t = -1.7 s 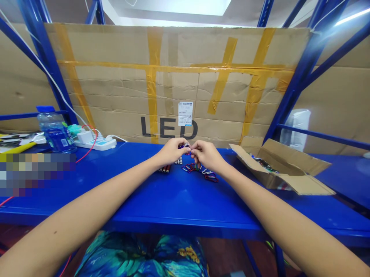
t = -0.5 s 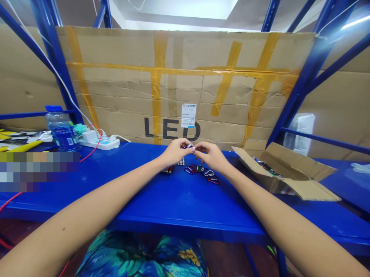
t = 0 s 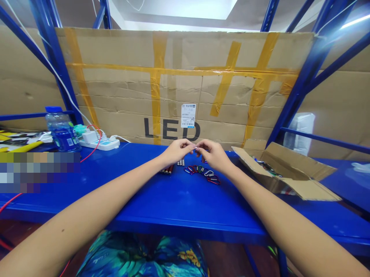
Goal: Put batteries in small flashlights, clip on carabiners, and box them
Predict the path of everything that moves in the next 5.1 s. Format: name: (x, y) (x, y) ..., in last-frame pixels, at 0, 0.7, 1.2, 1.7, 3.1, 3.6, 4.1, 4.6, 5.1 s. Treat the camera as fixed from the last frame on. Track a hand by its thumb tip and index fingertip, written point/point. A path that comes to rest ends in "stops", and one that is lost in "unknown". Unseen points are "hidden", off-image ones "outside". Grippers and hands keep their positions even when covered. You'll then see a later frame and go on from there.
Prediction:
purple mini flashlight: (192, 148) (190, 149) (191, 149) (193, 153) (191, 145) (184, 147) (183, 148) (182, 148) (181, 143)
mini flashlight with carabiner: (204, 161) (204, 161) (204, 161) (204, 161) (204, 161) (206, 160) (233, 143) hidden hidden
left hand: (196, 145)/(194, 150) (194, 152)/(196, 150) (193, 150)/(195, 152) (195, 155)/(195, 157) (191, 148)/(193, 145) (184, 149)/(186, 149) (187, 149)/(185, 149) (186, 149)/(183, 150) (184, 145)/(183, 145)
right hand: (196, 148)/(196, 151) (198, 150)/(197, 153) (197, 152)/(200, 159) (195, 156)/(201, 160) (203, 149)/(204, 155) (205, 161)/(205, 161) (232, 143)/(230, 143) (207, 150)/(205, 152) (187, 174)/(187, 178)

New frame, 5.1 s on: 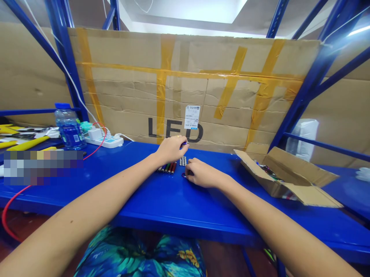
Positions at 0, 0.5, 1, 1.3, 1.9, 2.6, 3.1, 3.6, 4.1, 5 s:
purple mini flashlight: (184, 144) (184, 142) (191, 149) (190, 148) (192, 151) (192, 150) (195, 148) (199, 150) stops
purple carabiner: (187, 174) (186, 171) (200, 151) (200, 153) hidden hidden (199, 154) hidden hidden (208, 152)
left hand: (187, 146)/(186, 146) (188, 144)/(188, 144) (199, 152)/(196, 154) (196, 151)/(192, 154) (197, 154)/(193, 150) (192, 152)/(192, 150) (194, 147)/(193, 148) (172, 122)/(190, 132) (175, 124)/(192, 137) (193, 152)/(192, 149)
right hand: (189, 175)/(189, 178) (189, 167)/(190, 172) (201, 149)/(201, 151) (198, 150)/(201, 152) (200, 151)/(203, 154) (202, 148)/(203, 152) (200, 150)/(199, 151) (202, 151)/(200, 156) (198, 152)/(197, 156) (200, 154)/(200, 154)

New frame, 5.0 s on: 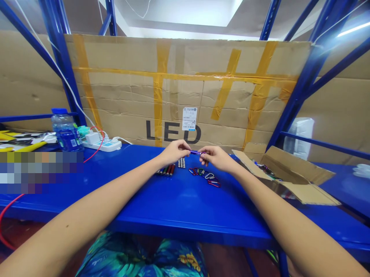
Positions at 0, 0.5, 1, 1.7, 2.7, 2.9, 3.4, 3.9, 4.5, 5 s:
purple mini flashlight: (195, 152) (194, 152) (194, 151) (193, 154) (192, 151) (192, 151) (193, 154) (193, 157) (190, 153) (186, 155)
left hand: (191, 153)/(190, 151) (193, 154)/(194, 153) (194, 153)/(194, 151) (193, 156)/(195, 156) (193, 153)/(195, 151) (194, 153)/(195, 152) (192, 157)/(192, 158) (190, 160)/(193, 161) (193, 152)/(196, 156) (191, 152)/(190, 154)
right hand: (198, 156)/(198, 155) (197, 152)/(201, 151) (198, 150)/(200, 149) (197, 155)/(201, 156) (203, 155)/(199, 152) (202, 152)/(198, 152) (195, 158)/(199, 162) (198, 159)/(200, 163) (203, 155)/(202, 158) (200, 157)/(199, 160)

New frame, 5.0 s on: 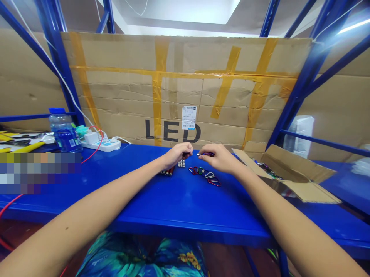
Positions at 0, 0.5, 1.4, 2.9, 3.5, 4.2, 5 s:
purple mini flashlight: (186, 154) (185, 155) hidden hidden (186, 183) stops
flashlight end cap: (199, 155) (197, 156) (197, 157) (197, 159) (199, 161) (198, 182) (198, 182)
left hand: (191, 151)/(190, 153) (186, 153)/(188, 156) (183, 170)/(182, 172) (194, 181)/(191, 180) (191, 170)/(195, 172) (189, 170)/(190, 172) (186, 173)/(188, 174)
right hand: (200, 156)/(199, 159) (199, 158)/(198, 160) (199, 159)/(198, 161) (200, 162)/(199, 164) (203, 164)/(203, 167) (205, 182)/(205, 182) (206, 192)/(209, 191)

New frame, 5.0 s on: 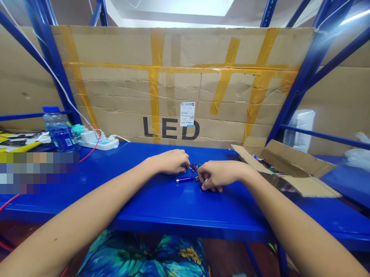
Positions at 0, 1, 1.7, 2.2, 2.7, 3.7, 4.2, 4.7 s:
purple mini flashlight: (185, 180) (182, 180) (195, 150) (197, 151) (198, 154) stops
left hand: (185, 170)/(187, 171) (179, 158)/(181, 157) (192, 146)/(191, 147) (196, 150)/(196, 152) (184, 153)/(188, 155) (190, 154)/(192, 156) (194, 154)/(193, 156) (182, 161)/(186, 164)
right hand: (205, 189)/(208, 187) (189, 180)/(186, 179) (192, 153)/(192, 156) (191, 157)/(191, 156) (194, 158)/(191, 157) (196, 157)/(191, 156) stops

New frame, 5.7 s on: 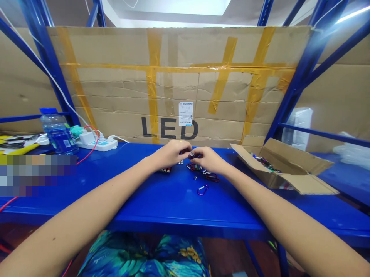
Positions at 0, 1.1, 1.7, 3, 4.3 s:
purple mini flashlight: (194, 155) (186, 143) (187, 143) (192, 145) (192, 149)
flashlight end cap: (195, 178) (194, 176) (195, 163) (208, 146) (196, 150)
left hand: (189, 152)/(192, 153) (186, 142)/(190, 141) (189, 146)/(193, 139) (194, 148)/(199, 146) (193, 151)/(192, 152)
right hand: (192, 160)/(189, 160) (195, 176)/(193, 177) (195, 164)/(196, 165) (209, 153)/(209, 147) (191, 149)/(199, 150)

